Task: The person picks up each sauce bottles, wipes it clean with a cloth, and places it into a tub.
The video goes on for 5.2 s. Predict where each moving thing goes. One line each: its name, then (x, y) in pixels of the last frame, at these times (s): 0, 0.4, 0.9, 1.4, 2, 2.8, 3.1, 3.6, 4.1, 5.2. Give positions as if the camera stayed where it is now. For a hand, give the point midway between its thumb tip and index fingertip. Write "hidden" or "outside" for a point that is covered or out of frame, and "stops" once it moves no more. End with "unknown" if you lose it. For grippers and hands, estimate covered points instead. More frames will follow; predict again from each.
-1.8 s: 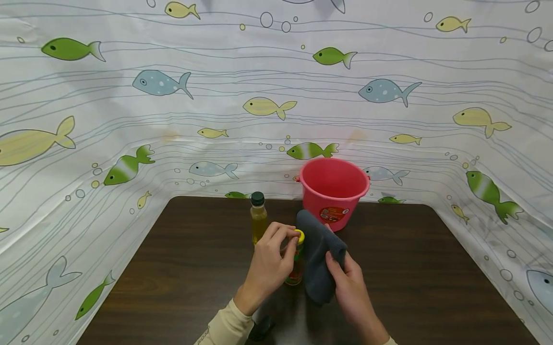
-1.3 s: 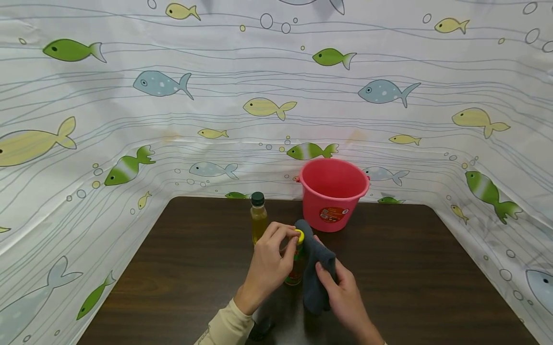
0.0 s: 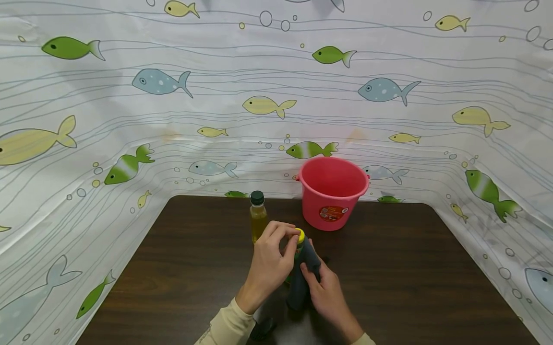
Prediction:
dark gray cloth: (304, 265) (304, 272) (306, 276) (306, 269) (317, 244) (312, 252) (308, 256) (304, 262) (305, 271) (307, 272)
right hand: (298, 252) (296, 266) (299, 267) (301, 246) (316, 231) (307, 233) (301, 234) (296, 241) (296, 258) (298, 249)

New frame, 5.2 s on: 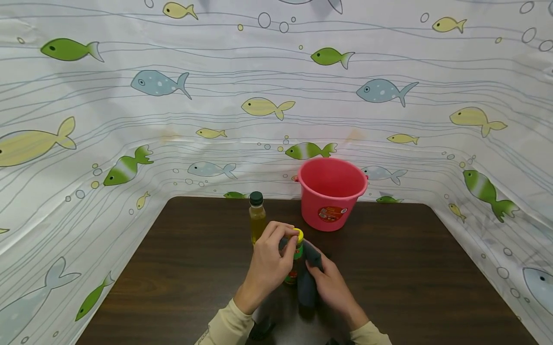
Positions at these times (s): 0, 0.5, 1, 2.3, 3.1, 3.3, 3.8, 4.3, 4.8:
dark gray cloth: (306, 272) (312, 253) (316, 253) (303, 259) (304, 272) (305, 276) (306, 276) (306, 270) (316, 252)
right hand: (297, 249) (307, 237) (313, 238) (298, 248) (299, 257) (300, 263) (300, 264) (300, 247) (317, 234)

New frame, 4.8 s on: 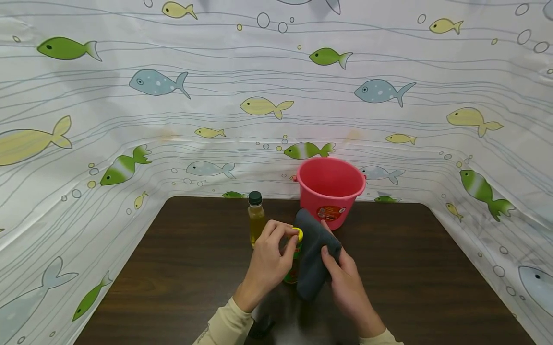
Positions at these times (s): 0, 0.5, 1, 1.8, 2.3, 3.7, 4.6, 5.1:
dark gray cloth: (314, 251) (317, 251) (309, 257) (303, 265) (305, 273) (310, 253) (317, 252) (311, 259)
right hand: (315, 233) (316, 229) (301, 234) (293, 251) (295, 260) (303, 236) (313, 233) (303, 239)

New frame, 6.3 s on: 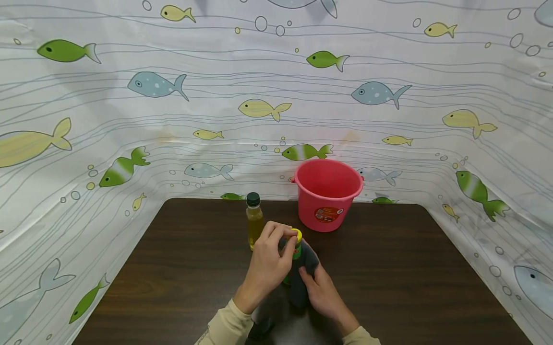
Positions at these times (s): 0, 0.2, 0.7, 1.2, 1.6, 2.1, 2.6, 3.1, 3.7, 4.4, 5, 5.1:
dark gray cloth: (302, 265) (302, 269) (304, 273) (304, 273) (303, 271) (306, 256) (314, 247) (316, 256) (307, 260) (303, 263) stops
right hand: (293, 253) (294, 258) (297, 266) (298, 266) (297, 256) (301, 245) (312, 239) (310, 247) (302, 243) unknown

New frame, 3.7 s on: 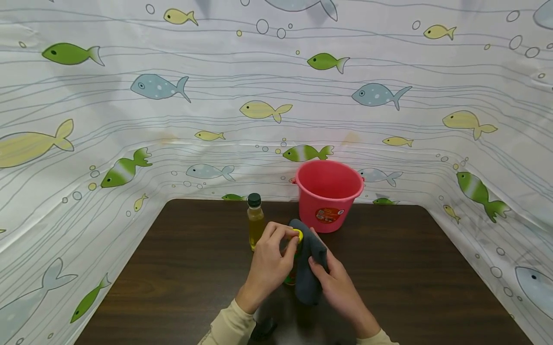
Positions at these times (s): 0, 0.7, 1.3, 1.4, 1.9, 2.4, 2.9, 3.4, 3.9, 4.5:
dark gray cloth: (308, 260) (304, 263) (301, 265) (302, 267) (304, 272) (304, 273) (305, 266) (312, 249) (317, 247) (312, 252)

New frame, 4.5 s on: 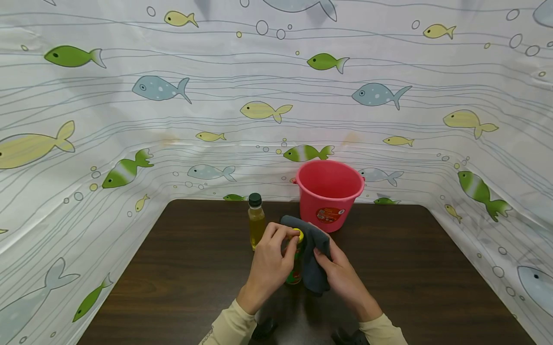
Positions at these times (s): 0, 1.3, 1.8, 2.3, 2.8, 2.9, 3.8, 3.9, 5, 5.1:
dark gray cloth: (312, 252) (307, 269) (306, 273) (307, 274) (307, 267) (308, 266) (316, 241) (316, 243) (366, 254) (380, 256)
right hand: (305, 238) (297, 258) (300, 273) (303, 278) (301, 257) (301, 255) (315, 239) (315, 241) (370, 249) (385, 250)

